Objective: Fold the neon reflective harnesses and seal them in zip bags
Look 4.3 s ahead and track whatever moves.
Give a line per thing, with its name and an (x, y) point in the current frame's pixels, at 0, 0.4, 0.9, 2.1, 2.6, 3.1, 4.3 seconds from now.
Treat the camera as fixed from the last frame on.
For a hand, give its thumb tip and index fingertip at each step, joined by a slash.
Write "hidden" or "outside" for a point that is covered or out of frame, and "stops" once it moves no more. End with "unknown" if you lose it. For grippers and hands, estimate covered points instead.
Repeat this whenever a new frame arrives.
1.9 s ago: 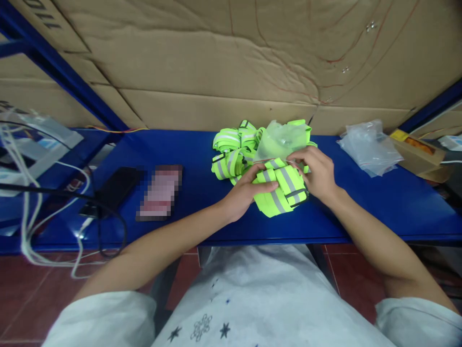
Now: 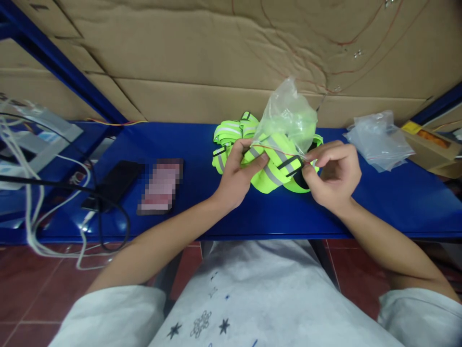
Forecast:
folded neon reflective harness: (273, 166) (275, 169) (266, 159) (267, 160) (269, 163) (269, 160) (271, 153)
clear plastic zip bag: (286, 120) (284, 125) (280, 118) (294, 135) (298, 137) (300, 137) (286, 114)
left hand: (269, 156)/(259, 148) (273, 162)/(262, 152) (264, 152)/(250, 148) (259, 142)/(268, 148) (261, 147)/(269, 153) (263, 146)/(269, 154) (260, 151)/(257, 144)
right hand: (305, 160)/(318, 163) (306, 163)/(323, 168) (292, 168)/(297, 167) (290, 164)/(293, 162) (294, 164)/(295, 161) (290, 164)/(293, 159) (279, 168)/(297, 161)

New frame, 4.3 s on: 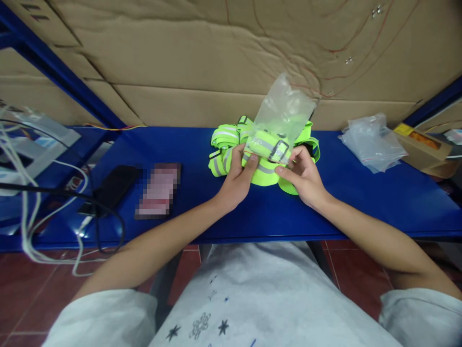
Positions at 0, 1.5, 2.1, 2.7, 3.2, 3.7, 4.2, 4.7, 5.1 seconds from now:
folded neon reflective harness: (267, 156) (276, 155) (280, 152) (283, 153) (271, 159) (270, 155) (260, 154) (254, 149) (262, 153)
clear plastic zip bag: (282, 118) (270, 124) (265, 126) (271, 124) (248, 114) (246, 130) (244, 137) (245, 143) (254, 147)
left hand: (256, 154)/(253, 147) (278, 182)/(265, 146) (279, 186)/(266, 150) (266, 161)/(257, 147) (278, 176)/(267, 145) (282, 172)/(284, 154) (281, 172)/(283, 159) (260, 151)/(267, 151) (286, 179)/(284, 189)
right hand: (275, 171)/(293, 163) (281, 158)/(290, 150) (283, 159)/(293, 147) (287, 159)/(298, 148) (272, 175)/(271, 159) (277, 167)/(275, 163) (272, 181)/(272, 170) (267, 182)/(265, 178) (270, 173)/(276, 182)

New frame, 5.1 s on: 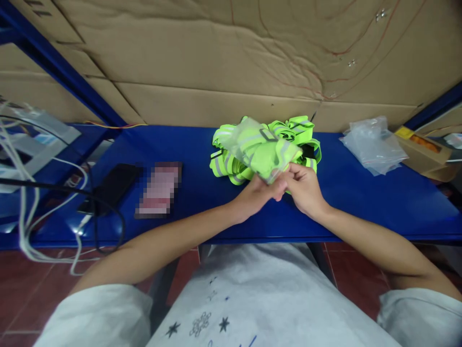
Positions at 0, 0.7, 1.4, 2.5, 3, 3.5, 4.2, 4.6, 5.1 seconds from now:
folded neon reflective harness: (264, 154) (264, 166) (278, 186) (269, 177) (264, 185) (255, 194) (258, 199) (259, 195) (262, 191)
clear plastic zip bag: (256, 148) (258, 161) (275, 191) (267, 174) (263, 180) (256, 190) (259, 195) (260, 190) (262, 186)
left hand: (288, 181)/(285, 191) (273, 182)/(280, 156) (282, 211)/(292, 174) (273, 171)/(276, 161) (263, 154)/(261, 153) (263, 149)/(265, 164) (269, 158)/(272, 171) (268, 152)/(269, 166) (262, 147)/(268, 159)
right hand: (271, 175)/(277, 184) (274, 179)/(270, 178) (273, 211)/(263, 196) (276, 187)/(278, 165) (285, 163)/(286, 163) (280, 185)/(274, 175) (292, 201)/(290, 197) (292, 177)/(301, 171) (288, 173)/(294, 173)

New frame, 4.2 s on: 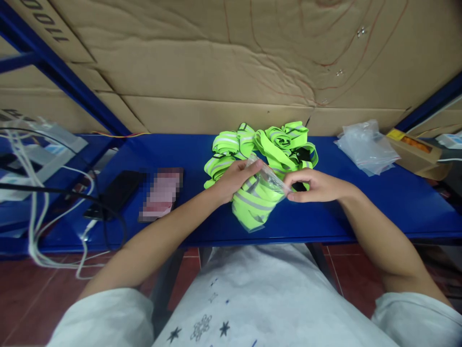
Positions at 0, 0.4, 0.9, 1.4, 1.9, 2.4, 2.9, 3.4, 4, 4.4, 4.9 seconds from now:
folded neon reflective harness: (256, 200) (257, 197) (260, 193) (261, 190) (263, 195) (266, 201) (267, 205) (267, 207) (267, 213) (268, 214) (265, 217)
clear plastic zip bag: (256, 197) (258, 192) (260, 188) (261, 185) (263, 190) (266, 196) (268, 200) (267, 201) (265, 209) (267, 210) (265, 213)
left hand: (265, 160)/(269, 174) (264, 155)/(266, 168) (258, 151)/(265, 162) (264, 158)/(265, 158) (264, 160)/(268, 165) (271, 167)/(274, 173) (276, 172)/(277, 171) (273, 172)/(266, 175) (273, 174)/(267, 182) (272, 172)/(264, 185) (275, 179)/(267, 187)
right hand: (288, 202)/(287, 198) (288, 178)/(297, 173) (284, 174)/(290, 175) (285, 170)/(292, 169) (283, 173)/(292, 174) (281, 178)/(286, 177) (279, 179)/(283, 180) (282, 181)/(284, 180) (275, 182)/(278, 182) (273, 180)/(276, 182) (272, 184)/(277, 187)

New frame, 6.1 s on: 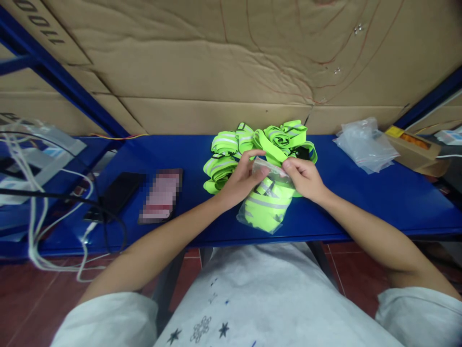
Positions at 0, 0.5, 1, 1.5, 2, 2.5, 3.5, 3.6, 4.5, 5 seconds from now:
folded neon reflective harness: (267, 202) (266, 180) (314, 121) (330, 132) (206, 119) (183, 138) (192, 138) stops
clear plastic zip bag: (266, 198) (266, 174) (318, 113) (330, 129) (202, 121) (179, 139) (189, 138) stops
left hand: (267, 163)/(267, 161) (272, 173)/(255, 150) (278, 182)/(272, 165) (281, 197)/(284, 200) (284, 209)/(286, 213) (284, 215)/(285, 218) (284, 221)/(284, 220) (283, 222)/(284, 220) (281, 221)/(280, 221) (279, 224)/(278, 224)
right hand: (281, 165)/(284, 178) (289, 155)/(278, 151) (312, 134)/(316, 116) (324, 143)/(338, 129) (222, 134)/(210, 115) (195, 150)/(188, 139) (269, 172)/(257, 163) (273, 172)/(264, 162) (279, 171)/(277, 155) (278, 172)/(276, 156)

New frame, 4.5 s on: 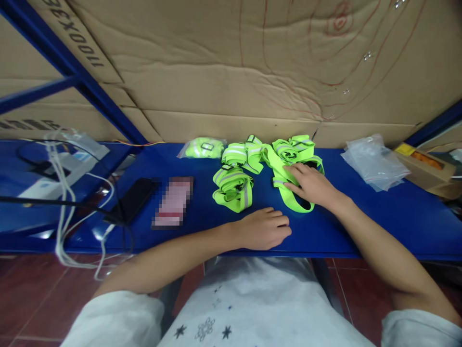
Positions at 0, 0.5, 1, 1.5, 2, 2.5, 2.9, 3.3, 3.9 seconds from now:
loosely rolled neon reflective harness: (232, 188) (232, 188) (232, 188) (239, 191) (259, 184) (270, 200) (278, 195) (276, 192) (279, 206)
left hand: (285, 235)/(284, 235) (284, 238)/(282, 237) (259, 196)/(268, 197) (240, 189)/(244, 167) (246, 176)/(246, 164) (258, 188)/(267, 183) (266, 213)/(273, 198) (273, 209)/(268, 183) (272, 196)/(270, 165)
right hand: (285, 184)/(284, 168) (284, 185)/(283, 169) (284, 187)/(282, 170) (285, 187)/(282, 170) (285, 181)/(282, 161) (272, 209)/(274, 207) (288, 186)/(289, 191) (282, 196)/(276, 182) (279, 201)/(274, 178)

